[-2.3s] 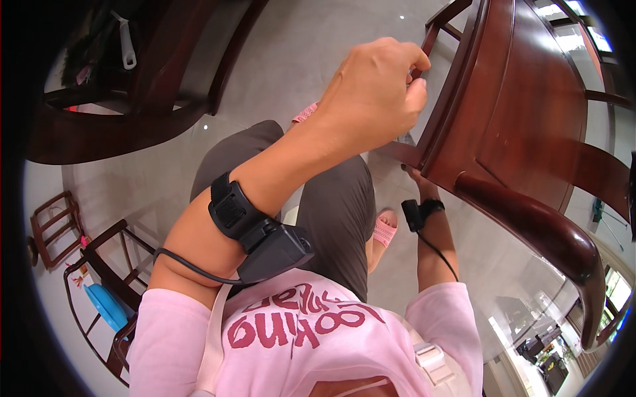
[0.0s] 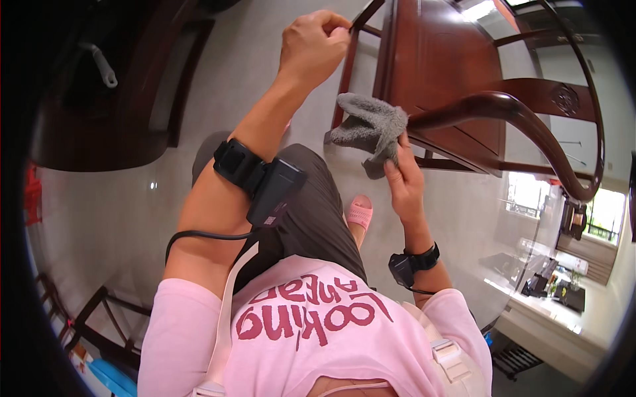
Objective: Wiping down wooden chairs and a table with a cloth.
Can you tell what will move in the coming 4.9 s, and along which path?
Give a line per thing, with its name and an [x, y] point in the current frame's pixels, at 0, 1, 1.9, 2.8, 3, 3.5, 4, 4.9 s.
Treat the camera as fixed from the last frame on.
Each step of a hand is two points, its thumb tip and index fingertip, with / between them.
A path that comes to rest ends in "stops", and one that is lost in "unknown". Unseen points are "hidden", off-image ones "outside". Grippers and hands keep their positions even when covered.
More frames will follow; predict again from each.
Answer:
gray cleaning cloth: [372, 129] [402, 132] [445, 133] [485, 143] [475, 138] [471, 145] [511, 193] [459, 121]
left hand: [339, 29]/[344, 26] [388, 127]/[395, 120] [386, 128]/[381, 77] [398, 135]/[409, 81] [416, 136]/[416, 94] [421, 132]/[420, 116] [410, 131]/[409, 116] [405, 134]/[414, 103]
right hand: [388, 161]/[393, 131] [416, 174]/[414, 166] [448, 146]/[459, 123] [487, 161]/[492, 154] [471, 157]/[474, 148] [477, 161]/[483, 155] [514, 186]/[516, 185] [444, 147]/[449, 131]

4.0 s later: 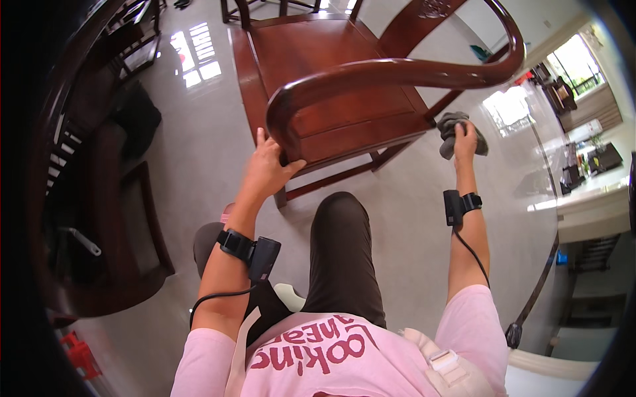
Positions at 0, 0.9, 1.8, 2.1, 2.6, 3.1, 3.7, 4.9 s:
gray cleaning cloth: [459, 133] [336, 124] [332, 164] [333, 217] [373, 185] [372, 187] [386, 169] [343, 146]
left hand: [300, 166]/[293, 154] [301, 170]/[291, 141] [306, 154]/[291, 132] [313, 143]/[298, 134] [313, 146]/[305, 146] [296, 144]/[295, 128] [292, 161]/[275, 153] [359, 274]/[361, 262]
right hand: [457, 125]/[459, 122] [345, 154]/[337, 138] [338, 189]/[333, 180] [346, 196]/[340, 188] [386, 172]/[381, 163] [384, 177]/[381, 167] [411, 166]/[400, 152] [374, 166]/[366, 158]

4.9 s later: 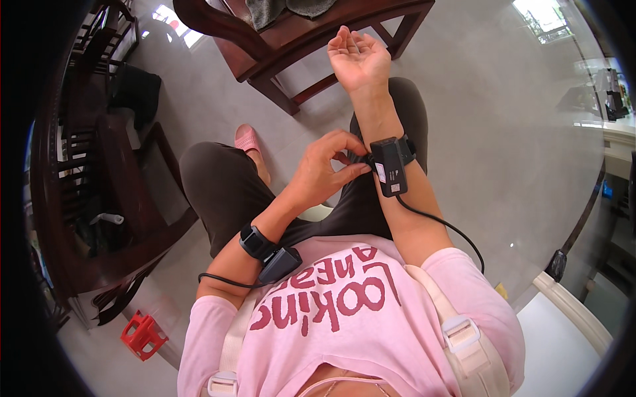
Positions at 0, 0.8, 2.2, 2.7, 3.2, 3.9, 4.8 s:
left hand: [364, 167]/[363, 151] [371, 179]/[370, 165] [358, 184]/[365, 184] [353, 190]/[365, 190] [358, 185]/[361, 186] [364, 191]/[369, 193] [288, 104]/[296, 106]
right hand: [365, 36]/[355, 31] [377, 33]/[369, 27] [239, 116]/[214, 116] [245, 117]/[220, 118] [246, 113]/[218, 113] [241, 126]/[213, 124] [317, 56]/[297, 48]

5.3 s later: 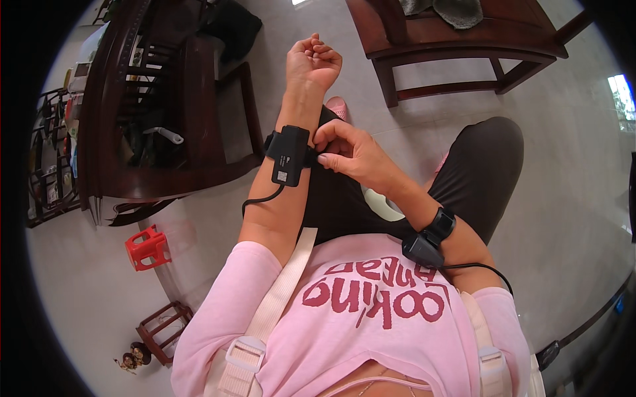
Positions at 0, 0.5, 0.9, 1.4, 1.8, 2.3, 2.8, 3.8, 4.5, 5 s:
left hand: [314, 38]/[315, 34] [318, 38]/[319, 34] [313, 33]/[316, 30] [335, 30]/[339, 29] [332, 37]/[338, 34] [381, 64]/[382, 58] [382, 78]/[381, 81] [385, 98]/[384, 100] [363, 31]/[365, 29] [374, 39]/[372, 35]
right hand: [322, 157]/[319, 148] [322, 171]/[321, 156] [316, 176]/[318, 159] [315, 179]/[312, 168] [325, 169]/[322, 156] [347, 138]/[342, 134] [333, 163]/[340, 151] [327, 175]/[325, 157] [427, 60]/[419, 44] outside

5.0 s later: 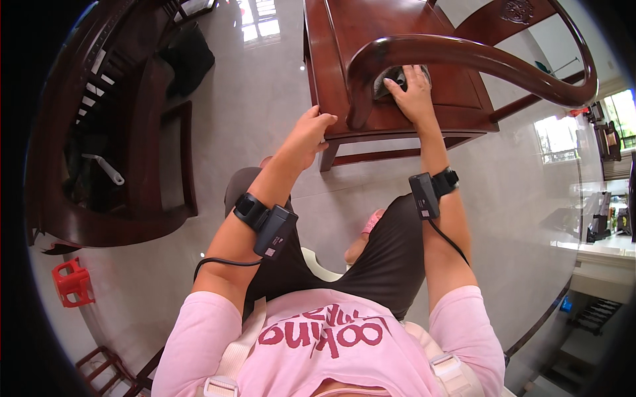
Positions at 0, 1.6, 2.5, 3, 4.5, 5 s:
gray cleaning cloth: [399, 81] [428, 124] [469, 130] [437, 50] hidden [531, 212]
left hand: [330, 116]/[326, 109] [330, 120]/[325, 103] [351, 130]/[337, 95] [362, 116]/[357, 98] [358, 91]/[348, 68] [552, 114]/[537, 94]
right hand: [386, 80]/[400, 59] [432, 127]/[434, 111] [468, 138]/[470, 126] [424, 94]/[411, 64] [493, 134]/[492, 124] [526, 214]/[522, 203]

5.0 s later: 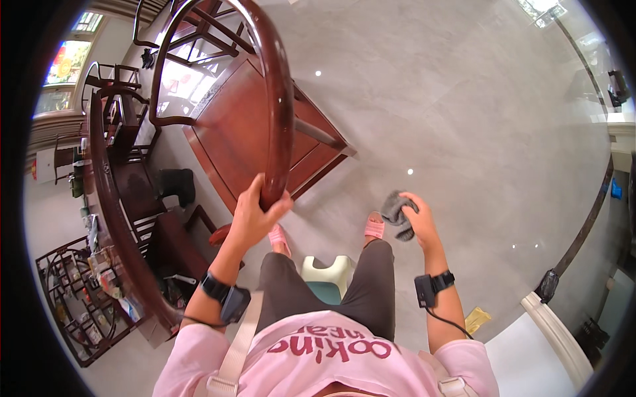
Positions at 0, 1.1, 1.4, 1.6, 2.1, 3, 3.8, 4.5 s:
gray cleaning cloth: [399, 213] [354, 18] [366, 23] [342, 10] [276, 35] [275, 67] [284, 68] [343, 153]
left hand: [290, 201]/[279, 187] [311, 93]/[280, 99] [291, 100]/[279, 111] [302, 108]/[288, 112] [321, 105]/[305, 103] [369, 135]/[365, 157] [429, 108]/[425, 114] [437, 102]/[434, 107]
right hand: [405, 209]/[401, 198] [361, 7]/[351, 9] [363, 13]/[355, 18] [335, 0]/[332, 5] [274, 30]/[270, 33] [292, 67]/[279, 73] [297, 65]/[292, 73] [351, 146]/[346, 158]

